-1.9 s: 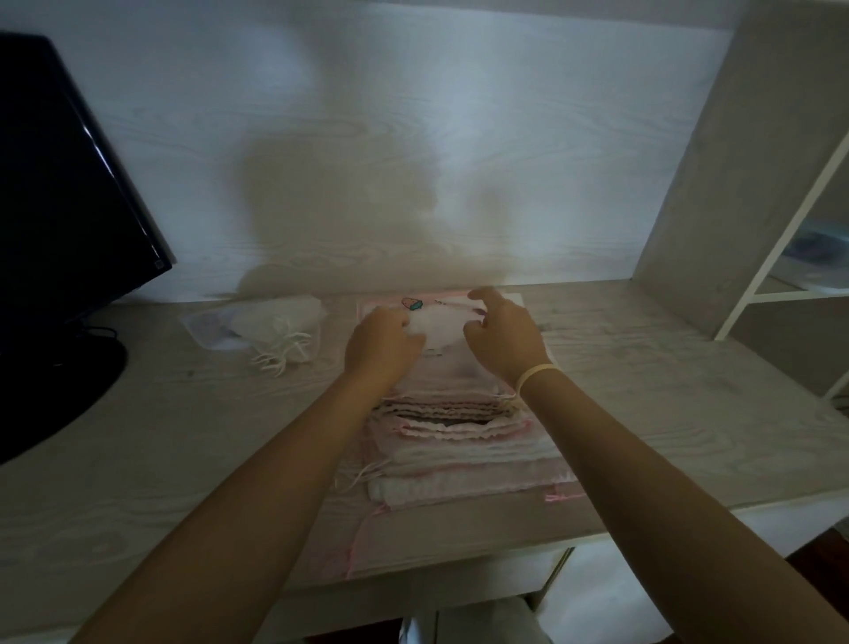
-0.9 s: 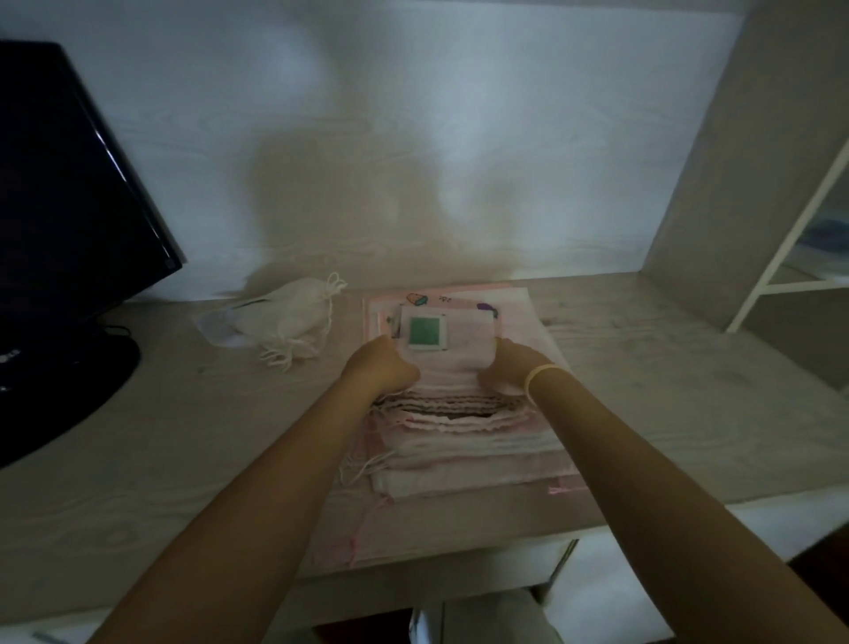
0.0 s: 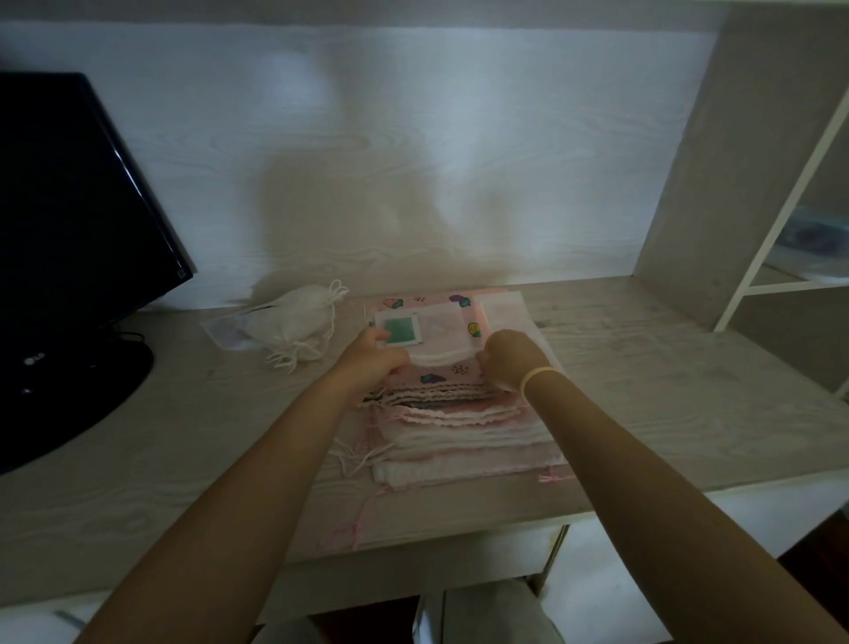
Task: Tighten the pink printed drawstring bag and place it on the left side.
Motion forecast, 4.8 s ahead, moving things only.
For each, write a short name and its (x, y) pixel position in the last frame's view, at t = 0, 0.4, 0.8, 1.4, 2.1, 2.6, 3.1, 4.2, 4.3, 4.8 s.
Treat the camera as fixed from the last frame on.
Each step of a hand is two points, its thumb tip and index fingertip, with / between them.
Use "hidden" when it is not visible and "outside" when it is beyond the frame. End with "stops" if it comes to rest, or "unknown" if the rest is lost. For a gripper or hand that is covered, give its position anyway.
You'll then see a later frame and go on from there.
white drawstring bag with green label: (428, 335) (424, 347) (428, 351) (427, 357) (444, 357) (433, 359) (434, 350) (423, 350) stops
left hand: (406, 359)/(393, 336) (361, 345)/(361, 349) (409, 353)/(401, 351) (385, 351)/(371, 371) (434, 361)/(442, 357) (429, 355)/(423, 353) (431, 343)/(440, 351) (433, 353)/(440, 374) (430, 353)/(437, 375) (422, 348)/(427, 352)
right hand: (485, 353)/(490, 363) (502, 314)/(509, 326) (469, 308)/(467, 309) (470, 345)/(471, 354) (438, 308)/(427, 323) (436, 337)/(455, 319) (447, 378)/(440, 368) (425, 312)/(422, 296) (431, 343)/(422, 332) (431, 348)/(444, 358)

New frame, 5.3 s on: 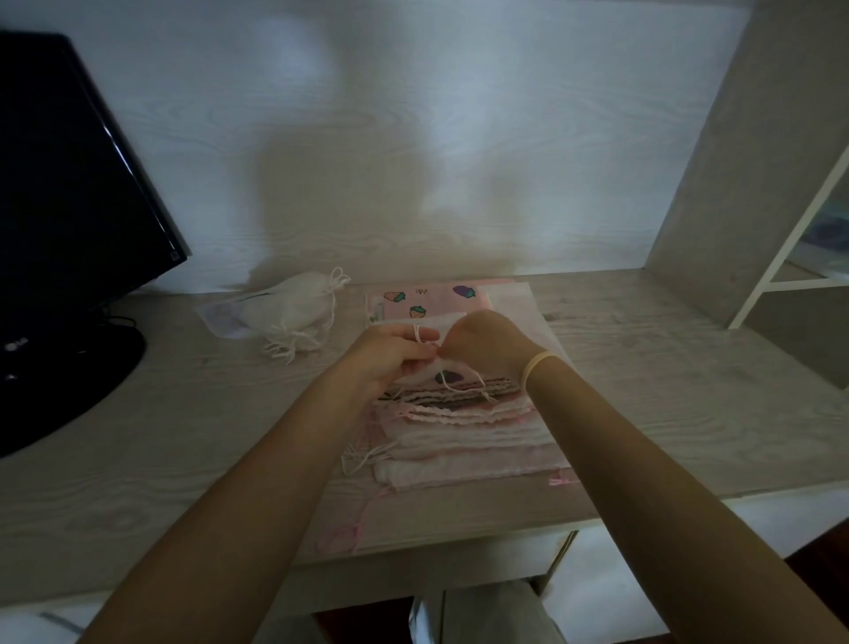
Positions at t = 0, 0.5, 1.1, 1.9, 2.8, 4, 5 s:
white drawstring bag with green label: (435, 341) (429, 347) (440, 356) (434, 358) (433, 359) (441, 346) (445, 348)
left hand: (435, 354)/(437, 340) (427, 365)/(429, 348) (431, 346)/(428, 339) (429, 351)/(424, 343) (404, 342)/(405, 350) (427, 361)/(424, 359) (440, 339)/(447, 356)
right hand: (451, 346)/(446, 351) (428, 358)/(431, 339) (436, 357)/(431, 358) (439, 344)/(439, 345) (446, 326)/(466, 330) (448, 359)/(448, 360) (455, 357)/(462, 365)

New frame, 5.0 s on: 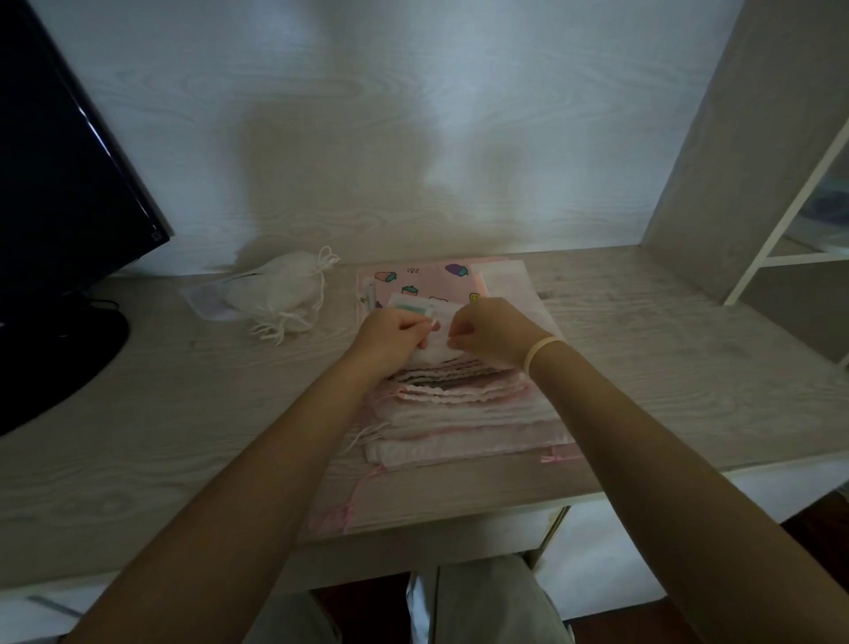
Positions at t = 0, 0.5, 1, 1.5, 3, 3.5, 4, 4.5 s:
left hand: (431, 318)/(439, 335) (426, 320)/(433, 339) (419, 325)/(418, 344) (420, 319)/(422, 323) (410, 341)/(408, 331) (399, 323)/(388, 312) (423, 328)/(417, 330) (416, 328)/(409, 343)
right hand: (447, 336)/(455, 344) (439, 279)/(422, 260) (428, 335)/(425, 334) (423, 339)/(430, 330) (423, 327)/(421, 330) (420, 333)/(412, 336) (426, 338)/(419, 336) (427, 338)/(422, 338)

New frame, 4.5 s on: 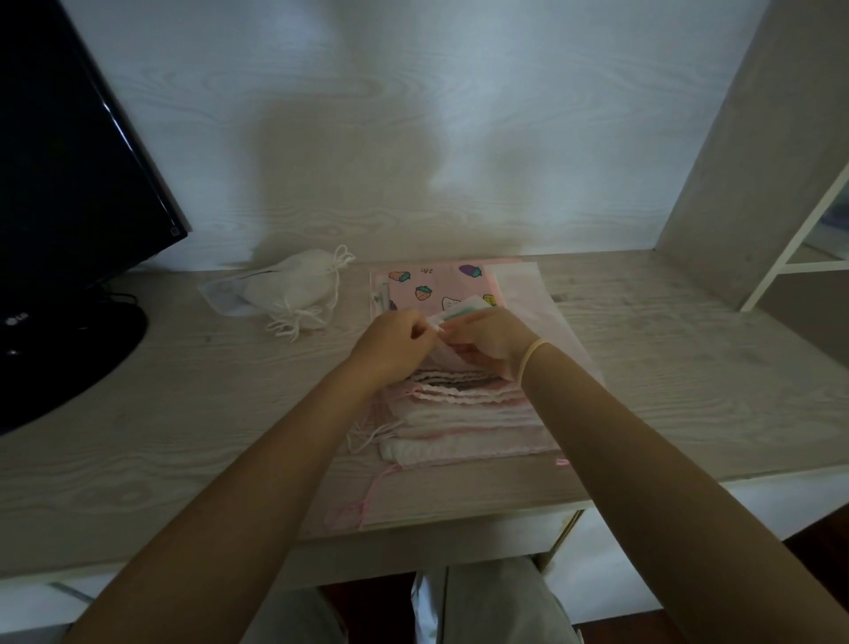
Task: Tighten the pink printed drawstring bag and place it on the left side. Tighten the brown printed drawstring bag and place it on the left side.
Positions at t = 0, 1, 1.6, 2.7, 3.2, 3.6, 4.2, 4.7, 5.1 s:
white drawstring bag with green label: (448, 332) (464, 331) (306, 262) (296, 281) stops
left hand: (431, 328)/(424, 343) (449, 346)/(450, 337) (298, 273)/(303, 271) (413, 342)/(393, 349) (419, 351)/(402, 371) (409, 324)/(396, 359) (386, 309)/(387, 332) (375, 313)/(382, 328) (351, 329)/(353, 338)
right hand: (442, 338)/(437, 338) (469, 309)/(472, 295) (323, 281)/(323, 238) (421, 339)/(416, 337) (443, 359)/(449, 363) (452, 332)/(455, 340) (463, 337)/(472, 329) (493, 307)/(513, 343) (555, 304)/(562, 319)

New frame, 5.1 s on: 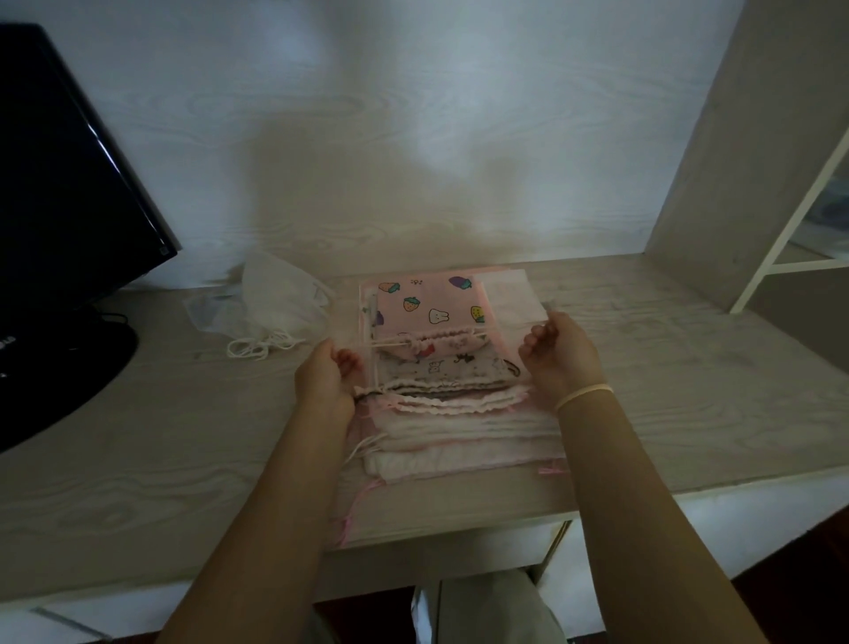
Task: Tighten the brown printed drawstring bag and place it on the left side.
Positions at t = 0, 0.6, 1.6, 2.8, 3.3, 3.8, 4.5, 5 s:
left hand: (337, 343)/(338, 353) (382, 310)/(385, 329) (430, 311)/(440, 312) (454, 340)/(446, 361) (427, 327)/(430, 347) (434, 335)/(434, 330) (423, 342)/(423, 330) (421, 340)/(423, 329)
right hand: (539, 312)/(546, 328) (488, 312)/(505, 328) (447, 272)/(432, 297) (429, 298)/(421, 312) (432, 333)/(425, 330) (427, 342)/(431, 353) (429, 341)/(419, 341) (426, 345)/(426, 343)

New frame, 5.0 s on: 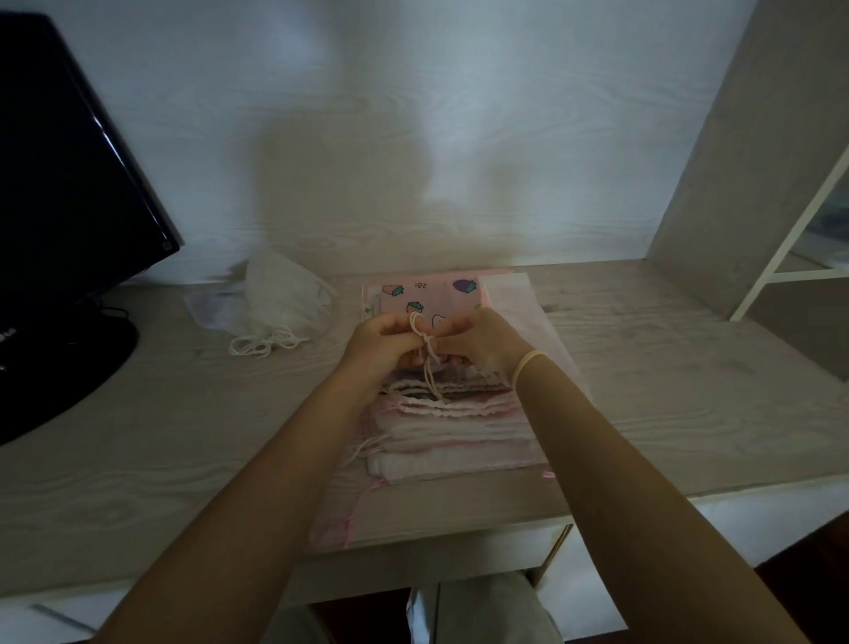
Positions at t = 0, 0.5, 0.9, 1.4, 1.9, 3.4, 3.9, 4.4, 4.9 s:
left hand: (426, 340)/(428, 329) (421, 323)/(429, 330) (366, 323)/(377, 333) (386, 322)/(393, 338) (423, 352)/(425, 313) (455, 341)/(448, 361) (431, 329)/(435, 354) (423, 335)/(432, 345) (427, 333)/(434, 333)
right hand: (430, 345)/(430, 344) (454, 311)/(452, 323) (469, 300)/(493, 313) (430, 344)/(446, 347) (443, 341)/(436, 332) (445, 309)/(445, 331) (441, 341)/(431, 332) (448, 339)/(447, 341) (431, 343)/(435, 330)

